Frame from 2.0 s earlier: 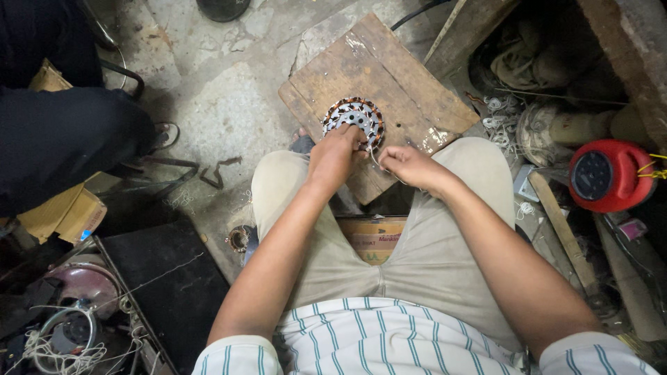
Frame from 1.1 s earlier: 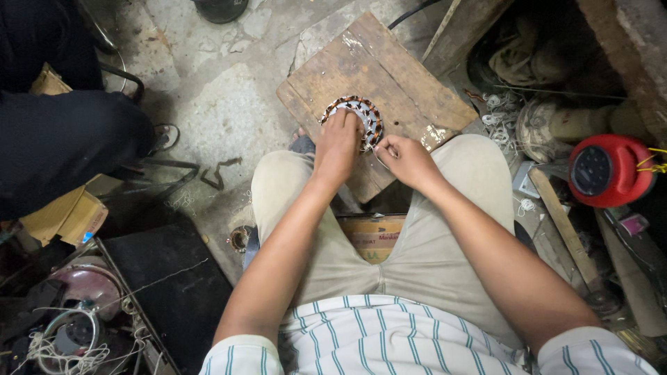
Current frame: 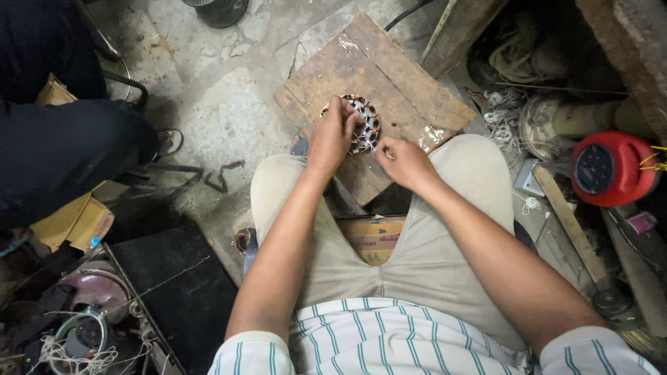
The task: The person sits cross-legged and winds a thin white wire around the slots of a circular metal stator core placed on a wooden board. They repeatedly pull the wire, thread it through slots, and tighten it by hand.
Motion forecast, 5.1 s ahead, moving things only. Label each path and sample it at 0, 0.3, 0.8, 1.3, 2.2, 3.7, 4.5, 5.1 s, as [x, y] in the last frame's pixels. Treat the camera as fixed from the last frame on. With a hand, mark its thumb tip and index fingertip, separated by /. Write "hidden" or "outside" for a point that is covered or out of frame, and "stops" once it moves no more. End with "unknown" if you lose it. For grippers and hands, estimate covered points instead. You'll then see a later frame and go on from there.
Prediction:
thin white wire: [372, 148] [370, 147] [370, 147] [370, 146] [369, 148] [375, 151] [373, 154] [382, 126]
left hand: [357, 116]/[346, 109] [359, 137]/[354, 119] [368, 139]/[361, 124] [359, 135]/[361, 124] [359, 141]/[356, 133] [349, 88]/[342, 84] [349, 81]/[346, 79] [309, 56]/[308, 60]
right hand: [376, 152]/[378, 153] [375, 154]/[377, 154] [374, 152]/[378, 153] [376, 152]/[379, 152] [373, 156]/[380, 157] [380, 141]/[391, 142] [378, 142]/[387, 139] [398, 129]/[394, 104]

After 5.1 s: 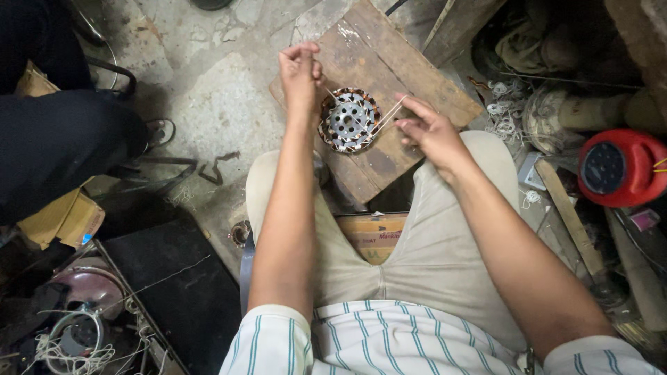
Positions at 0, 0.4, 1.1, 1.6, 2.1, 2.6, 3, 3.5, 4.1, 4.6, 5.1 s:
thin white wire: [384, 120] [308, 88] [285, 90] [309, 99] [324, 113] [322, 114] [331, 117] [339, 125] stops
left hand: [307, 44]/[306, 49] [232, 16]/[234, 21] [131, 8]/[128, 10] [215, 10]/[216, 18] [285, 47]/[277, 50] [279, 46]/[280, 46] [308, 68]/[305, 67] [334, 102]/[319, 96] stops
right hand: [401, 124]/[396, 98] [385, 132]/[388, 116] [377, 130]/[380, 124] [376, 132]/[380, 128] [377, 132]/[379, 128] [373, 137]/[378, 134] [374, 135]/[379, 132] [370, 146]/[373, 140] [371, 142]/[373, 137] [368, 143]/[372, 139] [373, 137]/[372, 131]

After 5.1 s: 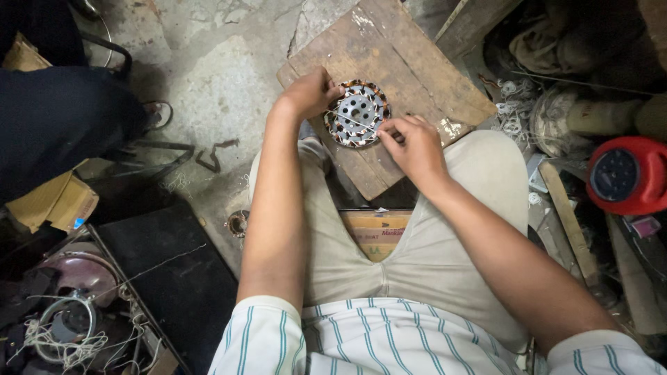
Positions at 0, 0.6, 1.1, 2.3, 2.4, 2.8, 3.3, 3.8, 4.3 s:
round metal stator with copper coils: [357, 114] [358, 123] [358, 123] [367, 126] [365, 133] [355, 143] stops
thin white wire: [352, 120] [329, 111] [328, 94] [443, 99] [424, 102] [402, 116] [398, 115] [387, 121] [382, 119]
left hand: [343, 91]/[327, 88] [287, 13]/outside [398, 81]/[393, 49] [388, 99]/[377, 94] [388, 102]/[378, 97] [371, 97]/[360, 95] [363, 97]/[358, 101] stops
right hand: [382, 135]/[382, 128] [383, 108]/[381, 89] [425, 51]/[401, 49] [556, 66]/[536, 79] [474, 110]/[471, 110] [394, 164]/[396, 158] [393, 165]/[392, 158] [390, 164]/[386, 158] [378, 163]/[368, 146]

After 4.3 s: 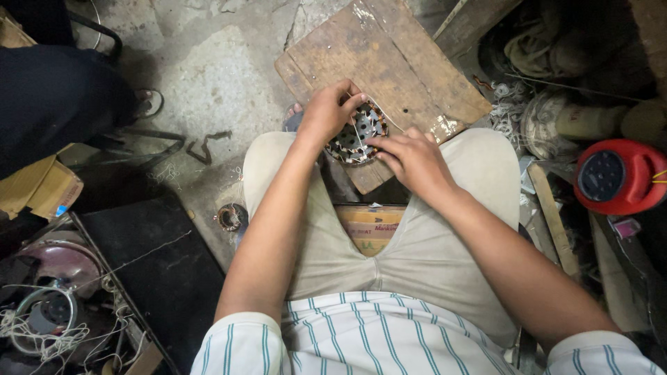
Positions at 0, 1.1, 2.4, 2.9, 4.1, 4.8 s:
round metal stator with copper coils: [356, 134] [354, 136] [332, 150] [342, 131] [355, 130] [359, 134]
thin white wire: [382, 115] [381, 113] [368, 186] [395, 211] [414, 217] [390, 131]
left hand: [365, 97]/[355, 100] [364, 99]/[358, 101] [383, 124]/[377, 124] [380, 148]/[377, 148] [375, 154]/[379, 146] [361, 130]/[355, 127]
right hand: [379, 158]/[370, 141] [367, 152]/[369, 147] [397, 192]/[387, 194] [432, 259]/[411, 246] [457, 288]/[459, 292] [425, 152]/[410, 126]

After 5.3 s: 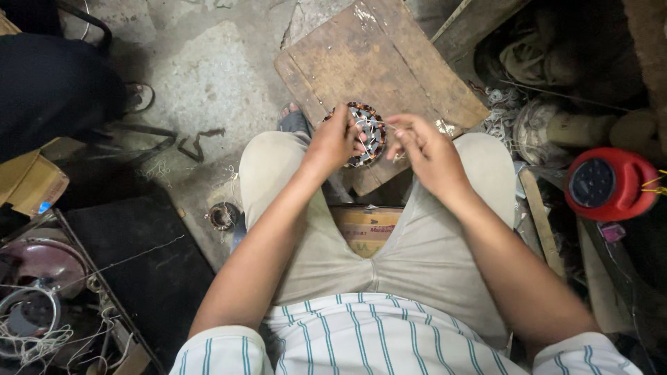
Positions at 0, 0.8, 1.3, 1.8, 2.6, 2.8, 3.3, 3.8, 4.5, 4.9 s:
round metal stator with copper coils: [357, 134] [359, 135] [358, 134] [358, 134] [358, 134] [359, 134] [357, 134] [377, 120] [361, 127] [360, 126]
thin white wire: [375, 124] [383, 140] [379, 123] [384, 135] [379, 126] [379, 128] [368, 146] [382, 141] [381, 132] [390, 149]
left hand: [357, 125]/[352, 124] [361, 122]/[354, 125] [362, 124]/[355, 125] [361, 124]/[355, 124] [361, 124]/[354, 125] [357, 123]/[351, 116] [355, 126]/[350, 119] [378, 116]/[374, 104] [384, 120]/[380, 114] [391, 121]/[386, 117]
right hand: [399, 133]/[391, 123] [380, 186]/[383, 183] [389, 161]/[388, 157] [385, 167]/[386, 166] [382, 161]/[383, 159] [378, 166]/[380, 160] [368, 165]/[372, 146] [386, 153]/[384, 140] [400, 119]/[407, 120] [403, 132]/[408, 130]

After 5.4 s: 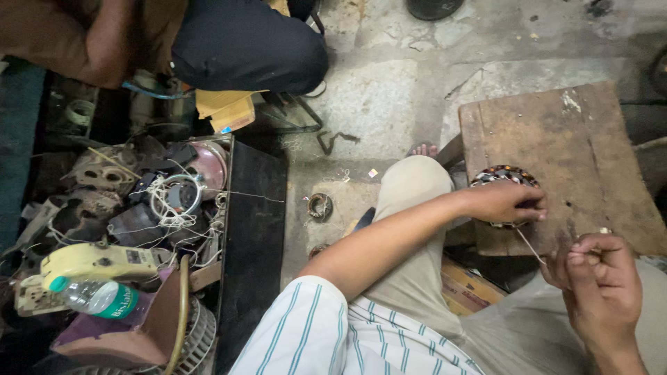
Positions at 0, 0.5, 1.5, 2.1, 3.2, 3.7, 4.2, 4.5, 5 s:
thin white wire: [530, 247] [549, 253] [535, 270] [522, 257] [512, 239] [516, 220] [532, 231] [542, 213] [581, 218]
left hand: [542, 220]/[536, 212] [539, 224]/[541, 216] [507, 215]/[527, 216] [516, 229]/[523, 225] [507, 216]/[542, 181] [507, 219]/[538, 182] [518, 224]/[543, 195] [521, 224]/[533, 209] [514, 221]/[515, 211]
right hand: [573, 257]/[577, 256] [639, 288]/[643, 284] outside [546, 232]/[548, 233] [530, 218]/[527, 238] [552, 191]/[542, 211] [554, 196]/[539, 215] [560, 201]/[545, 217] [664, 201]/[659, 210]

